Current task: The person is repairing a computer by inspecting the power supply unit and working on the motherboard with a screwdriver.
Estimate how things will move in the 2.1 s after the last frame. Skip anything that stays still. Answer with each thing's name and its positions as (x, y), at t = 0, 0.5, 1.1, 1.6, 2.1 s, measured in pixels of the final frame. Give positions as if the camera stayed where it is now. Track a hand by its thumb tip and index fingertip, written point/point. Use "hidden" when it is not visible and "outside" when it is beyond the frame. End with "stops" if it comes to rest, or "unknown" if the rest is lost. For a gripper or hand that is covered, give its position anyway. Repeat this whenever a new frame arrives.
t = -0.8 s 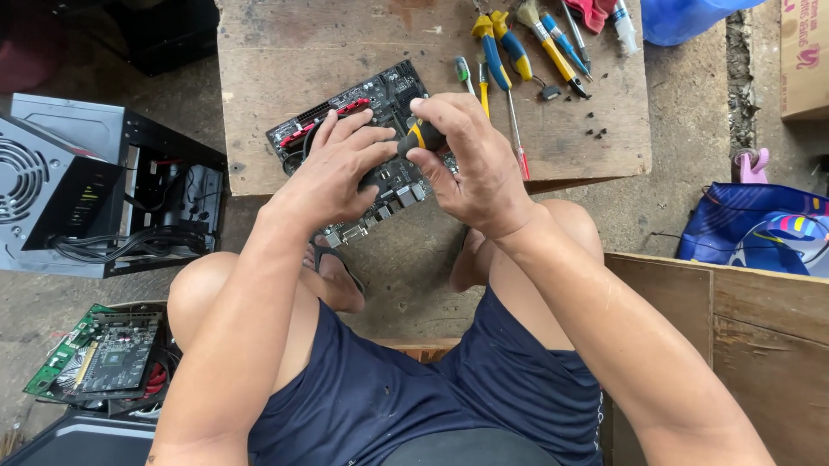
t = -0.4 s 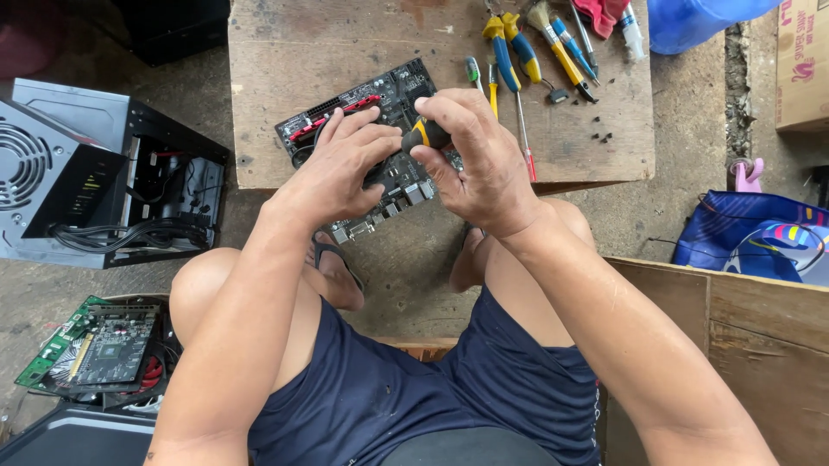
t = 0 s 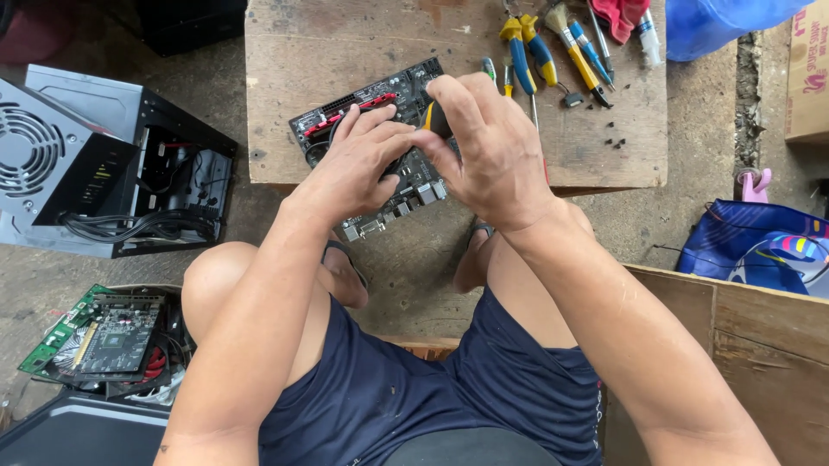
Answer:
left hand: (386, 178)/(424, 136) (418, 155)/(421, 151) (408, 152)/(403, 152) (409, 147)/(399, 159) (416, 145)/(419, 135)
right hand: (414, 129)/(433, 87) (430, 77)/(431, 152) (376, 109)/(406, 153) (370, 103)/(418, 98) (382, 120)/(452, 89)

